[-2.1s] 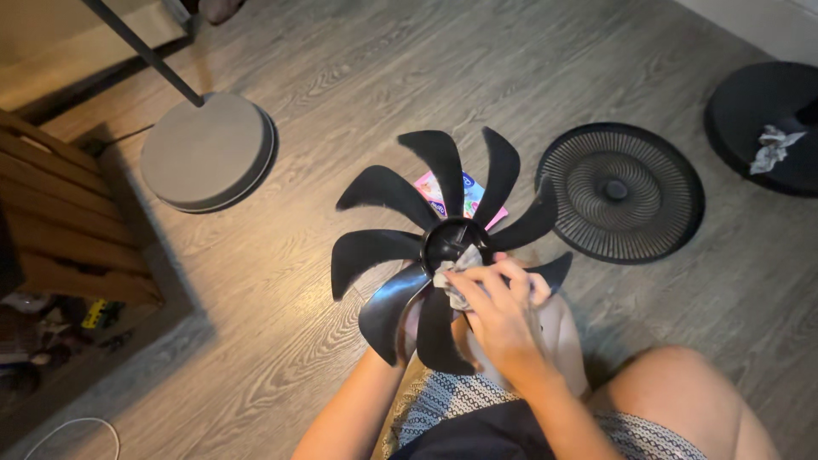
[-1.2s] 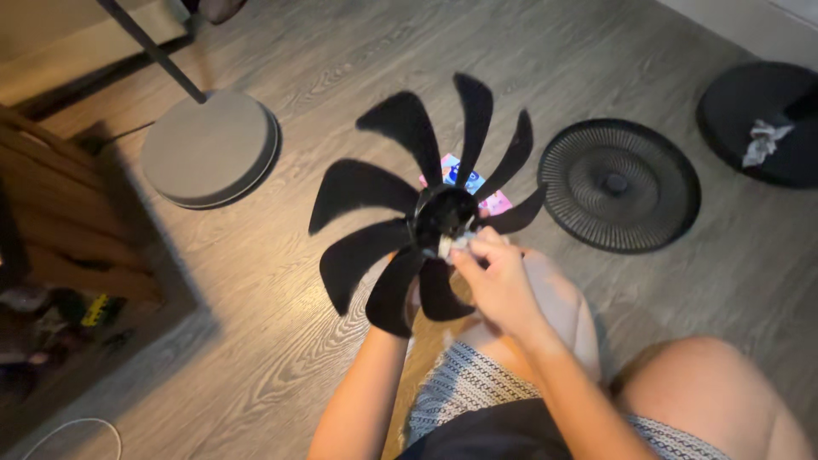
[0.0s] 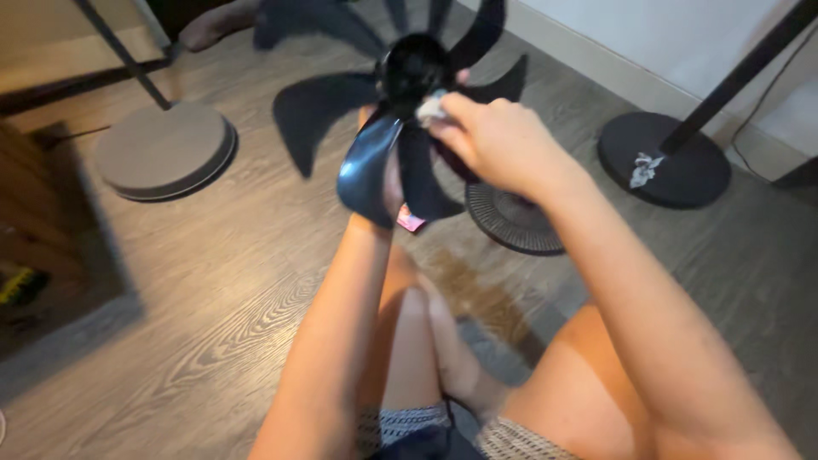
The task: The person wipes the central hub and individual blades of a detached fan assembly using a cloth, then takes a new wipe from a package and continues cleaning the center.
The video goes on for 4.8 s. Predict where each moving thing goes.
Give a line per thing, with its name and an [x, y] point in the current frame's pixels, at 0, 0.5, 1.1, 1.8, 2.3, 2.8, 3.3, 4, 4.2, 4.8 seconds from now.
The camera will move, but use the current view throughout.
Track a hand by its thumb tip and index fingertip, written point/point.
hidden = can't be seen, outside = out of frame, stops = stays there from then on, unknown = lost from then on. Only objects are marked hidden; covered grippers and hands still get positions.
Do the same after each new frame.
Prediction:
black plastic fan blade assembly: [414, 74] [419, 136] [412, 191] [403, 189] [428, 191] [404, 196] [412, 202] [421, 208] [416, 205] [413, 206]
crumpled white wet wipe: [432, 109] [424, 155] [412, 197] [390, 180] [414, 189] [428, 181] [402, 170] [422, 183] [418, 169] [386, 160]
left hand: [389, 127]/[411, 106] [397, 162]/[413, 151] [397, 211]/[408, 206] [389, 215]/[397, 211] [402, 217]/[411, 213] [399, 214]/[408, 209] [399, 215]/[408, 209] [395, 217]/[405, 210] [394, 218]/[404, 210] [409, 224]/[421, 215]
right hand: [435, 140]/[445, 126] [429, 170]/[439, 164] [411, 199]/[418, 209] [395, 188]/[385, 171] [415, 193]/[410, 201] [434, 191]/[437, 178] [418, 177]/[408, 161] [419, 197]/[419, 191] [418, 177]/[415, 177] [387, 175]/[392, 159]

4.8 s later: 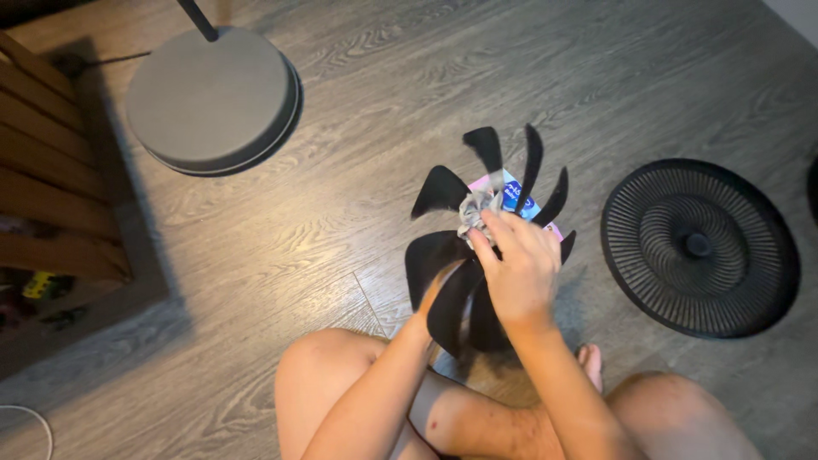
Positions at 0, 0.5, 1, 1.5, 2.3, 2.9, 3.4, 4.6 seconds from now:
black plastic fan blade assembly: [486, 245] [498, 252] [508, 254] [495, 249] [521, 253] [518, 243] [467, 212] [437, 199]
crumpled white wet wipe: [477, 211] [467, 196] [445, 202] [511, 218] [440, 246] [404, 294] [462, 265] [470, 349]
left hand: [476, 270]/[493, 259] [478, 265]/[495, 253] [468, 247]/[483, 230] [477, 262]/[496, 250] [473, 251]/[474, 240] [480, 255]/[494, 247] [457, 247]/[477, 237] [446, 235]/[452, 219]
right hand: [473, 235]/[487, 213] [462, 222]/[467, 210] [448, 226]/[450, 215] [510, 228]/[511, 209] [457, 271]/[452, 248] [432, 316]/[430, 300] [473, 270]/[471, 261] [482, 354]/[463, 346]

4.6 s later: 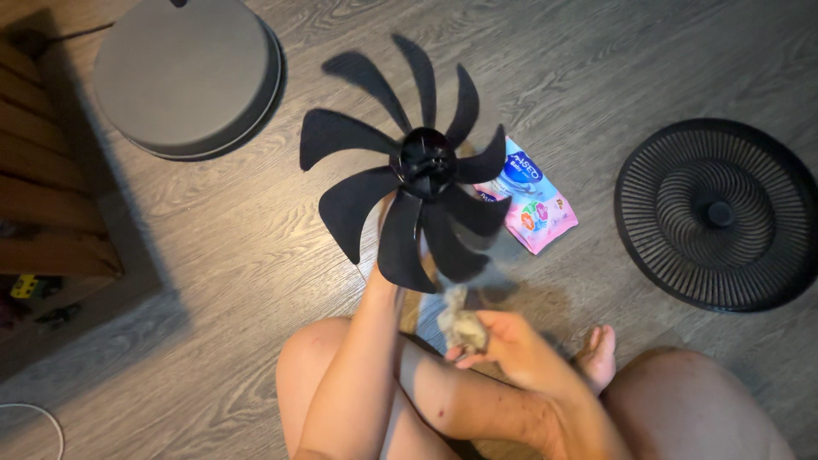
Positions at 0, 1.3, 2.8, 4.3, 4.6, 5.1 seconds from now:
black plastic fan blade assembly: [423, 164] [451, 169] [439, 161] [471, 202] [477, 208] [477, 217]
crumpled white wet wipe: [461, 326] [464, 285] [429, 218] [541, 168] [504, 203] [502, 215]
left hand: [434, 204]/[440, 186] [447, 218]/[449, 197] [452, 217]/[452, 196] [430, 227]/[432, 214] [445, 236]/[444, 230] [446, 235]/[453, 226]
right hand: [474, 331]/[455, 322] [461, 272]/[455, 263] [445, 239]/[439, 218] [559, 168]/[547, 144] [528, 222]/[516, 202] [512, 226]/[501, 207]

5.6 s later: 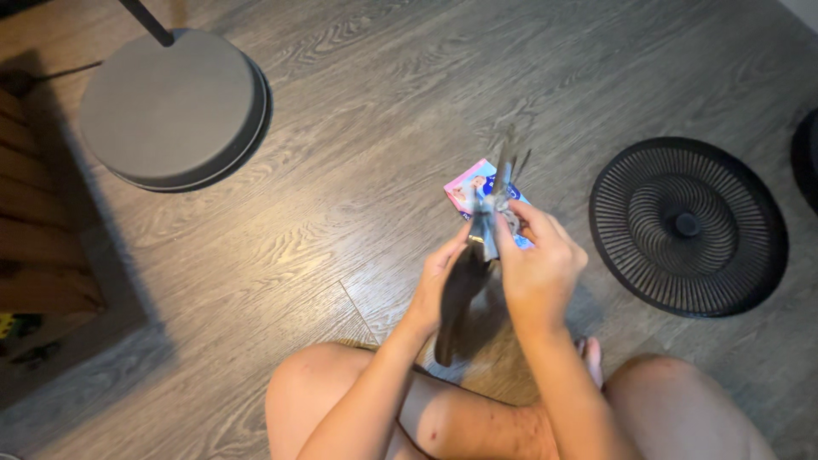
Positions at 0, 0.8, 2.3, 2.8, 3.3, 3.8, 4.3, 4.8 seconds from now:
black plastic fan blade assembly: [483, 243] [520, 247] [475, 238] [478, 238] [485, 247] [496, 251] [491, 253] [488, 248]
crumpled white wet wipe: [506, 212] [549, 189] [542, 204] [523, 207] [572, 199] [537, 205] [595, 203] [619, 188]
left hand: [476, 250]/[485, 229] [501, 271]/[498, 226] [492, 268]/[458, 209] [491, 269]/[461, 210] [494, 284]/[475, 214] [503, 286]/[485, 230] [497, 288]/[481, 226] [498, 284]/[477, 221]
right hand: [501, 220]/[515, 204] [554, 188]/[569, 192] [554, 221]/[551, 203] [538, 227]/[541, 217] [563, 228]/[553, 207] [555, 214]/[554, 198] [595, 212]/[591, 189] [634, 197]/[632, 183]

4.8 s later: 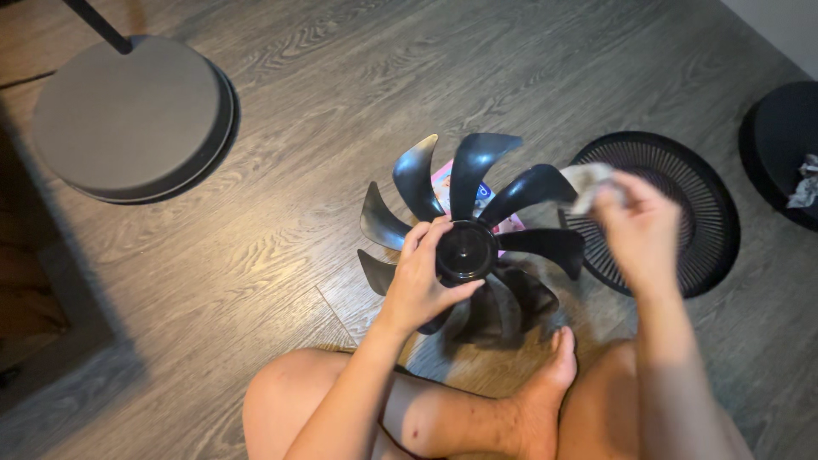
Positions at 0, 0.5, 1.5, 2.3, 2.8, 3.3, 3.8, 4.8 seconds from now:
black plastic fan blade assembly: [464, 250] [479, 265] [324, 187] [300, 185] [334, 191] [369, 200] [401, 205] [727, 229]
crumpled white wet wipe: [588, 184] [516, 183] [466, 268] [427, 229] [441, 289] [376, 317] [478, 263] [750, 265]
left hand: [476, 286]/[450, 224] [478, 302]/[478, 251] [352, 192]/[293, 180] [316, 192]/[254, 191] [351, 197]/[289, 183] [386, 209]/[331, 178] [418, 222]/[371, 181] [718, 260]/[729, 197]
right hand: [603, 191]/[600, 178] [530, 174]/[536, 155] [464, 294]/[468, 267] [433, 240]/[427, 229] [462, 322]/[438, 297] [400, 338]/[382, 326] [474, 281]/[474, 261] [766, 266]/[759, 262]

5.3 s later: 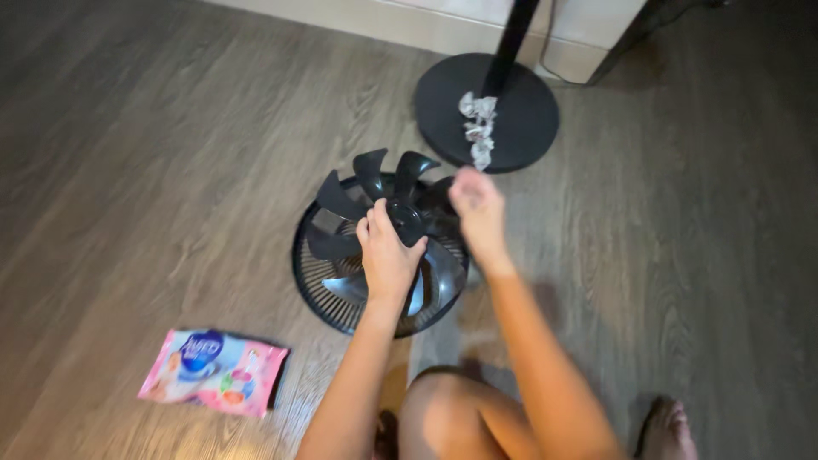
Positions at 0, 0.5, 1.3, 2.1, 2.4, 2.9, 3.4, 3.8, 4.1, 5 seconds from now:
black plastic fan blade assembly: [397, 230] [125, 422] [141, 456] outside stops
pink and blue baby wipes pack: [215, 372] [234, 337] [260, 351] [264, 439] [247, 436] [249, 442] [246, 448] [234, 452] [240, 453] [241, 454]
left hand: [423, 242]/[380, 198] [180, 406]/[94, 400] [190, 441]/[113, 438] [250, 428]/[250, 410] [256, 447]/[251, 433] outside/[226, 432] outside/[253, 424] [220, 457]/[234, 423] [234, 450]/[245, 420] [239, 457]/[249, 432]
right hand: [455, 190]/[460, 178] [264, 330]/[263, 306] [267, 333]/[269, 328] [252, 436]/[249, 423] [265, 445]/[265, 432] [268, 445]/[254, 430] [259, 458]/[258, 445] [256, 459]/[251, 450] outside/[260, 456] [263, 453]/[257, 444]

